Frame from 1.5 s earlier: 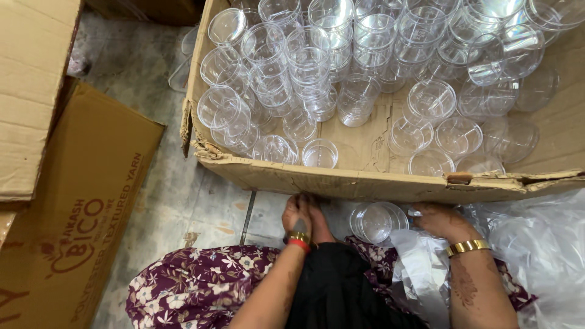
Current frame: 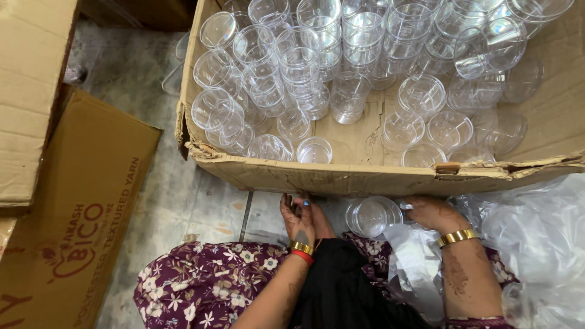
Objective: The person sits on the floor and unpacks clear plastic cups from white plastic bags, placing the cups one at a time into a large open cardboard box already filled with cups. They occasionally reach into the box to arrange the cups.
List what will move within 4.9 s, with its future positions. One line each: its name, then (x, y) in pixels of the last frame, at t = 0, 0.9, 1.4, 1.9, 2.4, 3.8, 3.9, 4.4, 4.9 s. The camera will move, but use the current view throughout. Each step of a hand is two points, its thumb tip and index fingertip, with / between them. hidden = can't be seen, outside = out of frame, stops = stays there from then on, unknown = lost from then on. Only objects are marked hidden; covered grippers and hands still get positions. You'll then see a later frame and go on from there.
clear plastic cup: (216, 113) (216, 113) (218, 107) (229, 125) (238, 126) (249, 142) (254, 137) (344, 209) (366, 204)
left hand: (306, 202)/(284, 193) (283, 202)/(248, 190) (208, 98)/(194, 91) (235, 105)/(208, 104) (255, 130)/(218, 107) (255, 139)/(238, 111) (259, 134)/(241, 99) (335, 215)/(335, 176) (370, 203)/(339, 177)
right hand: (407, 213)/(395, 198) (405, 209)/(392, 200) (397, 206)/(391, 199) (404, 197)/(409, 195) (395, 206)/(389, 199) (384, 208)/(379, 198) (385, 206)/(380, 195) (402, 203)/(400, 196) (384, 211)/(380, 207)

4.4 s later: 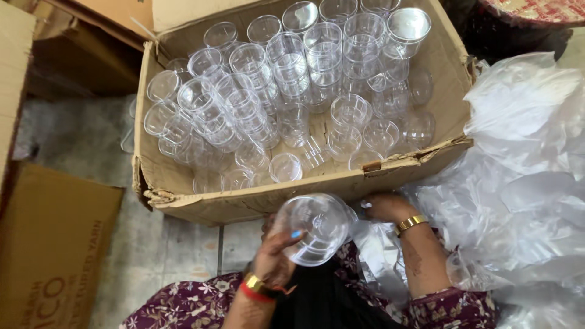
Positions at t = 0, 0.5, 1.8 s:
clear plastic cup: (314, 229) (336, 221) (329, 236)
left hand: (299, 235)/(294, 200) (331, 218)/(303, 200) (284, 180)/(275, 145)
right hand: (368, 212)/(365, 206) (354, 223)/(350, 221) (354, 226)/(346, 216)

